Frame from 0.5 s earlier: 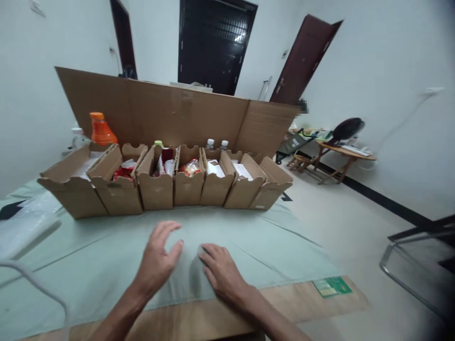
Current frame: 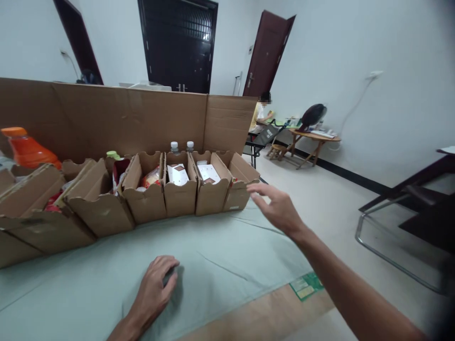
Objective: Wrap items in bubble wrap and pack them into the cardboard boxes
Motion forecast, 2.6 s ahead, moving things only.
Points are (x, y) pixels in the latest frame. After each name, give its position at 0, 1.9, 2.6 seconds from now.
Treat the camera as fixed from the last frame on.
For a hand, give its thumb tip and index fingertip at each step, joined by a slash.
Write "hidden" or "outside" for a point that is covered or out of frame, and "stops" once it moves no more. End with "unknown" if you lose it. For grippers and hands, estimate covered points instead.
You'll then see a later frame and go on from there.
left hand: (175, 272)/(180, 267) (178, 269)/(182, 263) (147, 249)/(153, 232)
right hand: (252, 193)/(245, 191) (228, 178)/(229, 173) (178, 241)/(177, 242)

